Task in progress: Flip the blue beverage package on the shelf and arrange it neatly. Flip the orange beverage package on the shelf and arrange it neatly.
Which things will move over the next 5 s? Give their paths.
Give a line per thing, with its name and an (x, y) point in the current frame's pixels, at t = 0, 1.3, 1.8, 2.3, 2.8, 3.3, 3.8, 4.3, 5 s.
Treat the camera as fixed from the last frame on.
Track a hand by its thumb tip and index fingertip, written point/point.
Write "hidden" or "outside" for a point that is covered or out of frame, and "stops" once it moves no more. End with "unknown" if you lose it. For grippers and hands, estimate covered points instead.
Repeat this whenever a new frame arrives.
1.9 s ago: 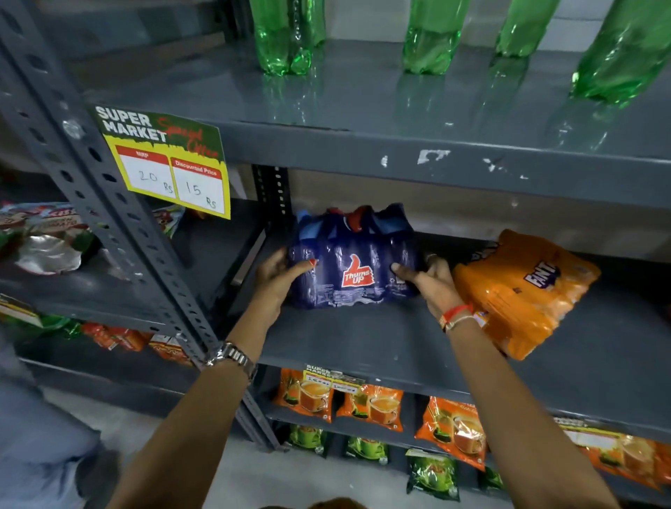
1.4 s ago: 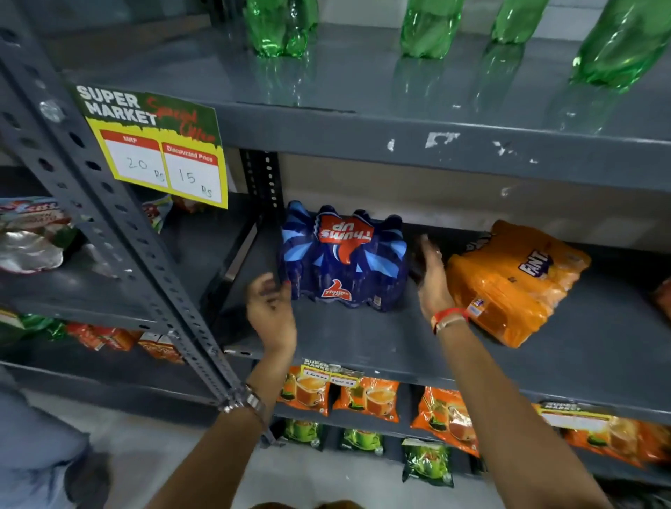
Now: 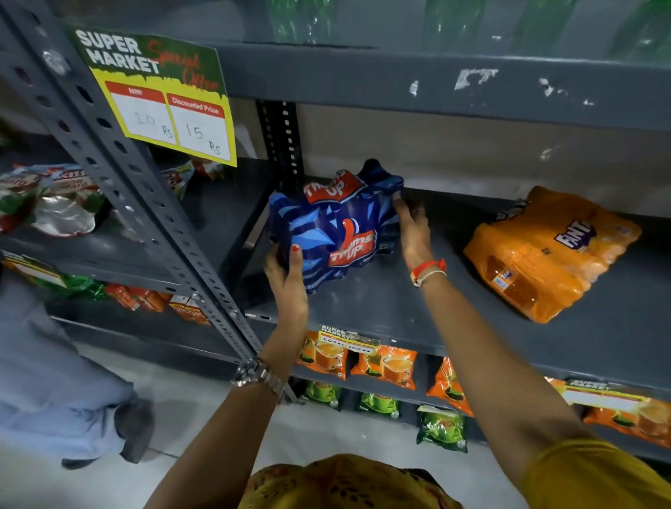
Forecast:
blue Thums Up bottle pack: (335, 226) (355, 262) stops
orange Fanta bottle pack: (551, 252) (551, 252) (541, 255) (568, 236) (585, 257) (608, 259) (636, 271) (603, 268) (627, 304)
left hand: (295, 248)/(281, 239) (290, 267)/(285, 259) (537, 268)/(521, 277) (575, 260)/(545, 242) (558, 282)/(519, 243) outside/(617, 276) (526, 278)/(508, 262) (575, 276)/(543, 263) (581, 309)/(553, 293)
right hand: (393, 198)/(402, 201) (454, 265)/(451, 275) (588, 214)/(600, 206) (630, 240)/(630, 234) outside outside (628, 316)/(613, 281) outside outside

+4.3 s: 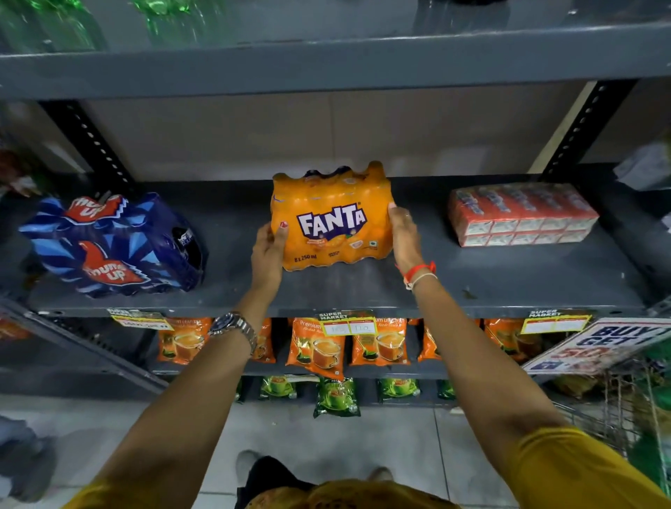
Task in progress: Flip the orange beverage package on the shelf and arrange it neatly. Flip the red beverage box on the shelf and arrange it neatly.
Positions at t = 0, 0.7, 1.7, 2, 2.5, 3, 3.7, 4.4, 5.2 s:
orange Fanta bottle pack: (331, 218) (338, 243) stops
red Maaza carton pack: (521, 214) (521, 214) (492, 221) (485, 220) (495, 230) (496, 229) (494, 226) (488, 230) (518, 258)
left hand: (284, 226)/(279, 221) (282, 250)/(280, 243) (489, 195)/(468, 214) (484, 212)/(478, 213) (486, 244)/(483, 214) (598, 261)/(538, 235) (480, 217)/(479, 219) (501, 216)/(490, 221) (511, 242)/(504, 258)
right hand: (390, 204)/(385, 208) (401, 244)/(397, 245) (589, 202)/(599, 204) (567, 205)/(564, 213) (594, 257)/(603, 227) (619, 208)/(610, 207) (520, 260)/(507, 259) (581, 200)/(567, 215) (638, 249)/(649, 268)

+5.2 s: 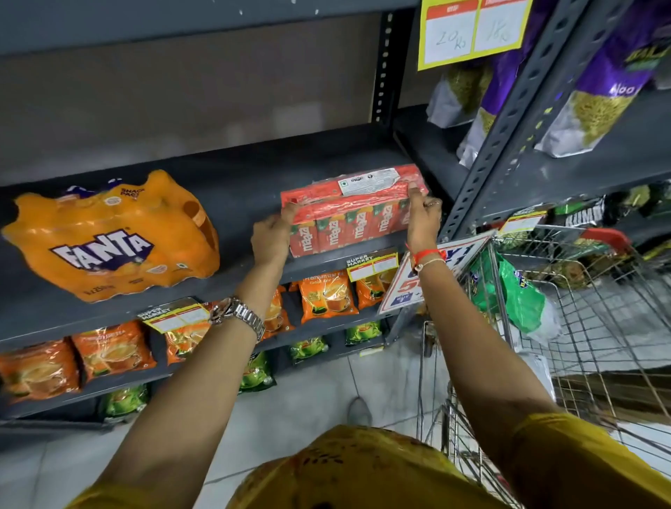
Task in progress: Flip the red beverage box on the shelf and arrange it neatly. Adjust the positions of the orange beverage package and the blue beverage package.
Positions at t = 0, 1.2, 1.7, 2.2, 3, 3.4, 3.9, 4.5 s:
orange Fanta bottle pack: (113, 237) (113, 237) (113, 237) (109, 241) (106, 242) (108, 242) (74, 248) (74, 248)
red Maaza carton pack: (352, 210) (356, 211) (382, 206) (382, 206) (382, 206) (382, 206) (382, 206) hidden
left hand: (298, 203)/(299, 219) (290, 205)/(294, 219) (54, 291)/(58, 286) (38, 264)/(44, 242) (32, 270)/(34, 254) (31, 275)/(33, 257) outside outside
right hand: (412, 187)/(419, 203) (416, 195)/(416, 203) (239, 238)/(243, 230) (166, 231)/(184, 226) (184, 223)/(190, 222) (211, 251)/(226, 246) outside outside

